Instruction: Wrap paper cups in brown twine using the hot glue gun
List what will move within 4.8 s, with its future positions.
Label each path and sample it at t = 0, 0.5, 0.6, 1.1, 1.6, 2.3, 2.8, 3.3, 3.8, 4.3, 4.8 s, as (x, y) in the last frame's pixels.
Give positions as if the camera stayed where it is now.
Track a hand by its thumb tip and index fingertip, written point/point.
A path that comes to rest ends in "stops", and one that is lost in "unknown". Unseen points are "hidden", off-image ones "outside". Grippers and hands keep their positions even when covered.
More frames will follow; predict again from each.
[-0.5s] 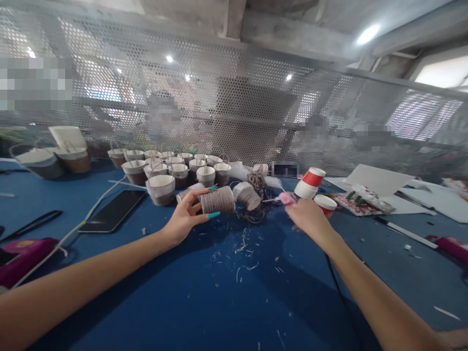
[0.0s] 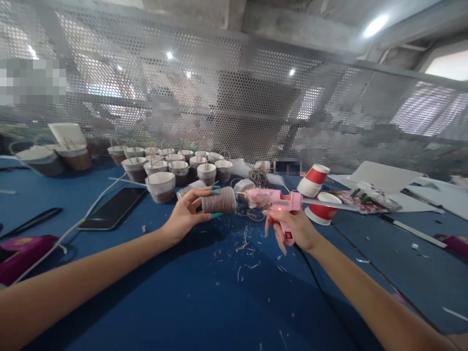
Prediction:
twine-wrapped paper cup: (219, 201) (220, 202) (219, 202) (219, 202) (217, 200) (217, 200) (219, 202) (222, 210) (224, 218) (220, 227) (220, 227)
pink hot glue gun: (276, 203) (275, 203) (275, 203) (275, 204) (275, 204) (275, 205) (284, 198) (290, 209) (297, 209) stops
brown twine strand: (253, 214) (253, 214) (253, 214) (253, 214) (253, 214) (253, 214) (253, 214) (253, 214) (246, 222) (248, 216) (245, 214)
left hand: (214, 217)/(208, 198) (214, 219)/(207, 200) (213, 219)/(208, 200) (213, 218)/(208, 199) (212, 215)/(206, 196) (213, 214)/(206, 195) (213, 216)/(209, 195) (212, 208)/(216, 194) (213, 206)/(221, 199) (209, 207)/(223, 203) (209, 208)/(223, 202)
right hand: (265, 211)/(269, 224) (264, 212)/(272, 227) (264, 213)/(273, 227) (265, 214)/(275, 228) (264, 217)/(275, 228) (266, 217)/(276, 228) (271, 205)/(278, 220) (282, 209)/(291, 196) (253, 225)/(257, 219) (277, 211)/(266, 218) (274, 211)/(250, 209)

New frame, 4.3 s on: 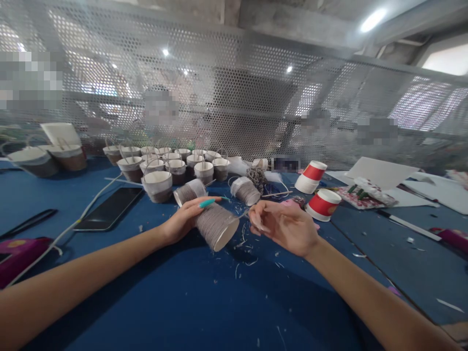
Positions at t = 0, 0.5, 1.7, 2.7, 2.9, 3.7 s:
twine-wrapped paper cup: (217, 225) (218, 225) (220, 227) (222, 225) (224, 224) (225, 208)
left hand: (206, 205)/(220, 201) (206, 207)/(220, 201) (203, 214)/(220, 200) (204, 217)/(219, 200) (209, 224)/(223, 202) (214, 222)/(217, 194)
right hand: (274, 208)/(263, 216) (271, 208)/(247, 206) (263, 205)/(247, 215) (262, 205)/(254, 214) (269, 195)/(263, 199) (268, 198)/(265, 212)

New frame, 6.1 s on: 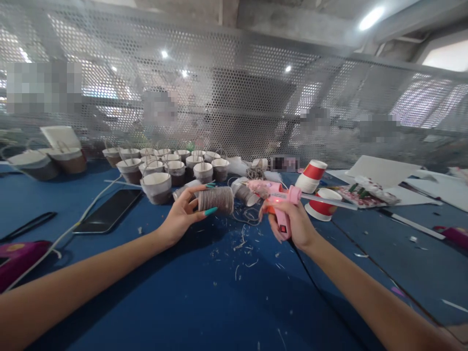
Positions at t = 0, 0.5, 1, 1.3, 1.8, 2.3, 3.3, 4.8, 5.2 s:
twine-wrapped paper cup: (216, 201) (216, 201) (216, 201) (216, 200) (215, 198) (213, 197) (213, 203) (217, 219) (218, 219)
pink hot glue gun: (276, 197) (273, 203) (273, 203) (273, 203) (272, 204) (271, 205) (286, 196) hidden hidden
brown twine strand: (249, 216) (249, 216) (249, 216) (249, 216) (249, 216) (249, 216) (249, 216) (241, 210) (239, 207)
left hand: (210, 212)/(205, 190) (210, 213)/(205, 191) (209, 213)/(205, 191) (208, 211)/(204, 189) (208, 208)/(202, 189) (208, 206)/(202, 188) (204, 200)/(204, 189) (208, 201)/(215, 200) (207, 202)/(215, 201)
right hand: (270, 203)/(263, 211) (260, 215)/(271, 228) (263, 217)/(273, 227) (263, 218)/(271, 229) (263, 221)/(273, 230) (263, 222)/(274, 228) (281, 203)/(286, 212) (273, 215)/(244, 207) (274, 209)/(241, 200)

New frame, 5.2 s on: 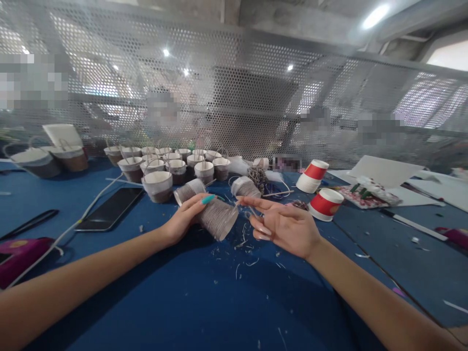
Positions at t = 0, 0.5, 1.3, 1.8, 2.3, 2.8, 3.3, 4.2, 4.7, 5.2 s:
twine-wrapped paper cup: (219, 217) (219, 218) (219, 218) (218, 217) (218, 216) (221, 216) (223, 207) (218, 202) stops
pink hot glue gun: hidden hidden hidden hidden hidden hidden (297, 216) (287, 210) (284, 192) (274, 205)
brown twine strand: (241, 206) (241, 207) (242, 206) (241, 207) (242, 209) (254, 211) (249, 218) stops
left hand: (208, 201)/(216, 199) (208, 201)/(216, 198) (207, 201)/(216, 197) (205, 200)/(217, 197) (204, 199)/(216, 197) (207, 201)/(216, 196) (215, 220)/(216, 192) (215, 219)/(214, 191) (215, 218)/(213, 190) (214, 219)/(209, 191)
right hand: (276, 209)/(242, 199) (275, 202)/(245, 197) (269, 202)/(244, 199) (268, 203)/(243, 202) (266, 206)/(243, 204) (285, 192)/(279, 195) (262, 209)/(262, 219) (288, 225)/(296, 212) (278, 204)/(279, 214) (269, 218)/(273, 224)

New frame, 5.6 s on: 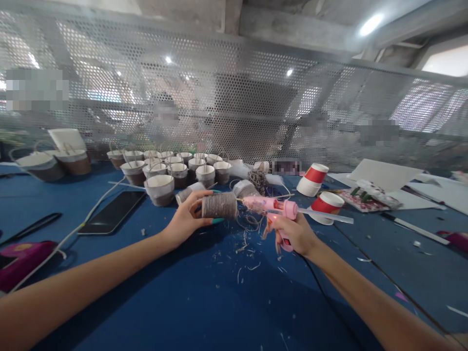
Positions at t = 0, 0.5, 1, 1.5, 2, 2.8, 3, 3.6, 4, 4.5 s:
twine-wrapped paper cup: (219, 206) (219, 205) (217, 203) (216, 201) (217, 203) (219, 207) (219, 207) (223, 216) (223, 224) (224, 225)
pink hot glue gun: (275, 209) (275, 210) (273, 210) (271, 213) (274, 210) (285, 197) (290, 205) (295, 222) stops
left hand: (217, 222)/(212, 195) (216, 220)/(211, 193) (214, 217)/(209, 192) (214, 214)/(208, 191) (214, 218)/(209, 193) (217, 222)/(212, 195) (217, 219)/(213, 194) (214, 214)/(219, 198) (214, 213)/(223, 204) (216, 216)/(224, 206)
right hand: (271, 223)/(277, 229) (273, 225)/(279, 232) (272, 225)/(281, 231) (269, 228)/(278, 238) (271, 226)/(279, 234) (279, 206)/(280, 208) (286, 209)/(301, 201) (254, 220)/(252, 218) (286, 187)/(276, 224) (284, 186)/(249, 203)

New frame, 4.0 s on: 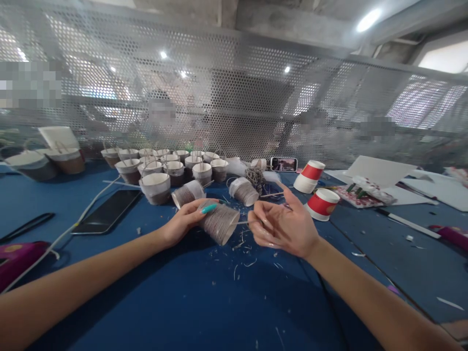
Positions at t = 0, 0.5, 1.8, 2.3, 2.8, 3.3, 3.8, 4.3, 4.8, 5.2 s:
twine-wrapped paper cup: (219, 221) (220, 223) (221, 220) (222, 220) (222, 220) (222, 219) (221, 213) (221, 207) (219, 207) (211, 203)
brown twine strand: (244, 222) (243, 209) (244, 209) (244, 208) (244, 209) (253, 213) (255, 207) (245, 213) (245, 211) (252, 209)
left hand: (210, 211)/(219, 202) (212, 213)/(220, 203) (211, 223)/(218, 201) (212, 224)/(217, 200) (211, 226)/(217, 200) (213, 227)/(216, 201) (215, 223)/(213, 199) (214, 220)/(211, 198) (214, 224)/(212, 193) (208, 220)/(203, 194)
right hand: (281, 184)/(271, 221) (280, 183)/(245, 200) (274, 187)/(246, 196) (271, 189)/(245, 196) (268, 191)/(246, 197) (277, 189)/(269, 191) (275, 195)/(270, 200) (269, 201)/(258, 203) (269, 204)/(257, 204) (272, 202)/(282, 199)

